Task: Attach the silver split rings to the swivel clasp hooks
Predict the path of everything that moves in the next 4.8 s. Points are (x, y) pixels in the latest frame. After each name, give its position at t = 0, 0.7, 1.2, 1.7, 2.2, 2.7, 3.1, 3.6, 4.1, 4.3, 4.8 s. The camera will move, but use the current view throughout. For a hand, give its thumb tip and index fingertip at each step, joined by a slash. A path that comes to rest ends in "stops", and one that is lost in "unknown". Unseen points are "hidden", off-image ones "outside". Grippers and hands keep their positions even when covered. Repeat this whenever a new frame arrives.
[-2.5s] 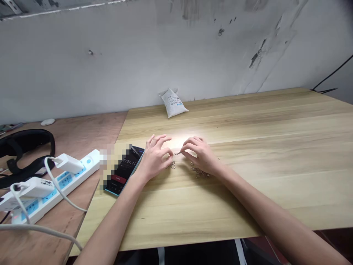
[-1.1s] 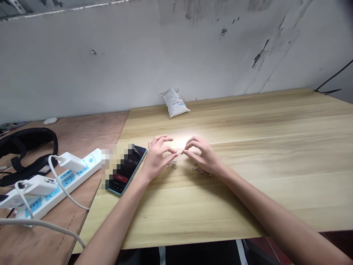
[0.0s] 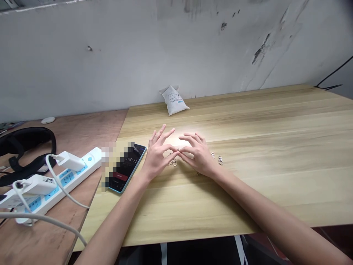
silver split ring: (178, 151) (177, 152) (177, 153) (186, 143) (188, 139) stops
silver swivel clasp hook: (179, 150) (179, 152) (180, 152) (184, 145) (185, 141) stops
silver swivel clasp hook: hidden hidden hidden hidden (195, 158) (190, 155) (184, 154) (182, 151) stops
left hand: (179, 152)/(178, 154) (179, 154)/(178, 151) (176, 153)/(174, 155) (170, 153)/(170, 153) (172, 154)/(172, 155) (176, 153)/(177, 152) (177, 152)/(174, 153) (175, 151)/(176, 152) stops
right hand: (178, 153)/(178, 154) (179, 154)/(175, 154) (180, 153)/(181, 157) (188, 143)/(186, 141) (196, 162)/(198, 159) (194, 152)/(194, 156) (186, 154)/(188, 157) (187, 149)/(186, 151) stops

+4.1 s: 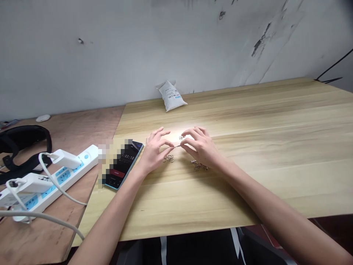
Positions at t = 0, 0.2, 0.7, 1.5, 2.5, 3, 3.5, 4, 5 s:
silver split ring: (175, 146) (175, 147) (175, 146) (174, 146) (175, 143) (176, 145) (175, 146) (176, 148) (186, 142)

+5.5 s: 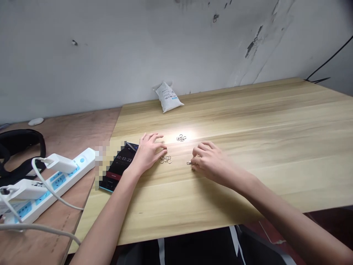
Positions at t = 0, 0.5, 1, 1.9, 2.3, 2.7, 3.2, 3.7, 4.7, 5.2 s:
silver swivel clasp hook: (189, 163) (187, 159) (176, 143) (175, 145) (176, 146) (176, 147) (177, 143) (177, 144) (176, 147) (177, 147)
left hand: (166, 151)/(166, 151) (168, 147)/(167, 149) (172, 147)/(171, 147) (174, 148)/(174, 150) (176, 148)/(176, 151) (174, 150)/(175, 151) (171, 148)/(173, 148) (171, 146)/(172, 147) (171, 146)/(170, 148) (173, 148)/(171, 151)
right hand: (193, 162)/(197, 166) (191, 158)/(193, 162) (178, 146)/(176, 147) (175, 147)/(172, 148) (177, 146)/(175, 150) (178, 148)/(176, 151) (182, 145)/(176, 143) (182, 144)/(177, 145) (179, 149)/(178, 154) (182, 148)/(178, 151)

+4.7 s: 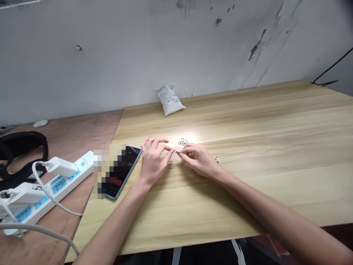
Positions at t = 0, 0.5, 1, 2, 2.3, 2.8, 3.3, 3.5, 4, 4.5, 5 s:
silver split ring: (174, 150) (175, 152) (175, 153) (189, 151) (190, 150) hidden hidden hidden hidden hidden hidden
silver swivel clasp hook: (177, 152) (178, 152) (179, 152) (187, 148) (187, 147) (187, 147) hidden hidden hidden hidden hidden
silver split ring: hidden hidden hidden hidden hidden (171, 159) (173, 157) (174, 156) (173, 153) (175, 154) (176, 153)
silver swivel clasp hook: hidden hidden (191, 170) (191, 170) (191, 168) (186, 161) (181, 157) (181, 158) (178, 154) (179, 154) (177, 151)
left hand: (172, 151)/(171, 153) (174, 153)/(172, 155) (173, 154)/(174, 155) (172, 159)/(171, 162) (172, 161)/(170, 162) (168, 156)/(168, 156) (172, 157)/(172, 159) (172, 155)/(174, 158) (172, 154)/(172, 155) (174, 157)/(174, 158) (177, 155)/(175, 156)
right hand: (180, 154)/(179, 160) (183, 153)/(179, 156) (183, 152)/(178, 155) (189, 156)/(193, 159) (198, 168)/(204, 171) (191, 161)/(190, 164) (185, 158)/(184, 159) (183, 157)/(184, 159) (182, 153)/(182, 155) (183, 153)/(183, 154) (178, 158)/(174, 153)

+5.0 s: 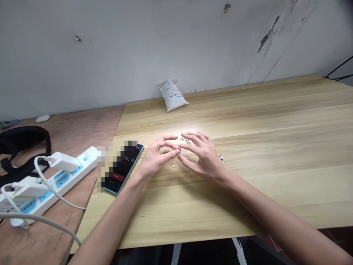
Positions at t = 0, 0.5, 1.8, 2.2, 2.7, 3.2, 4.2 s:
silver split ring: (179, 149) (182, 149) (194, 146) (194, 146) hidden hidden hidden
silver swivel clasp hook: (180, 147) (183, 149) (194, 141) (196, 141) (196, 141) hidden hidden
silver split ring: hidden (167, 151) (167, 151) (168, 150) (171, 145) (174, 149) (175, 149)
silver swivel clasp hook: hidden hidden (203, 154) (204, 154) (198, 153) (194, 146) (189, 145)
left hand: (180, 152)/(178, 153) (182, 151)/(181, 152) (167, 152)/(166, 149) (169, 149)/(168, 152) (171, 147)/(172, 145) (175, 149)/(174, 149) (174, 150)/(174, 151)
right hand: (181, 155)/(177, 149) (182, 150)/(178, 150) (197, 140)/(194, 141) (207, 154)/(214, 156) (202, 152)/(199, 155) (201, 150)/(204, 157) (189, 146)/(191, 146)

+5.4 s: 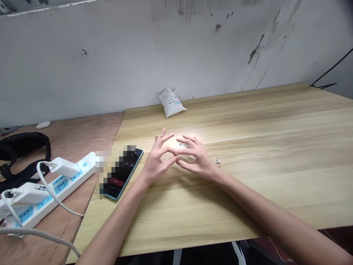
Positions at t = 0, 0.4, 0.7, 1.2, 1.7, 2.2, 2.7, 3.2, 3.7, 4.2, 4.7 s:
silver split ring: (177, 154) (177, 154) (178, 156) (179, 149) (173, 141) (173, 141) (173, 141) hidden hidden hidden hidden
silver swivel clasp hook: (179, 154) (179, 155) (181, 156) (182, 149) (178, 143) stops
silver split ring: (173, 169) (173, 169) (173, 169) (173, 169) (175, 168) (177, 164) (177, 155) (178, 154) (179, 153) (179, 154) (178, 156)
silver swivel clasp hook: hidden hidden hidden hidden (201, 163) (193, 162) (186, 155) (183, 152) (183, 152) (182, 154) (182, 156)
left hand: (178, 156)/(178, 158) (178, 155)/(178, 153) (176, 155)/(176, 157) (175, 162)/(176, 158) (176, 169)/(177, 167) (178, 163)/(178, 166) (176, 156)/(178, 157) (176, 156)/(177, 157) (177, 157)/(177, 158) (176, 156)/(176, 157) (177, 157)/(180, 154)
right hand: (178, 159)/(173, 155) (179, 156)/(175, 156) (181, 156)/(180, 158) (183, 151)/(180, 152) (207, 163)/(208, 166) (200, 160)/(200, 166) (187, 156)/(187, 155) (187, 153)/(185, 153) (186, 152)/(184, 154) (186, 153)/(184, 154) (186, 156)/(183, 157)

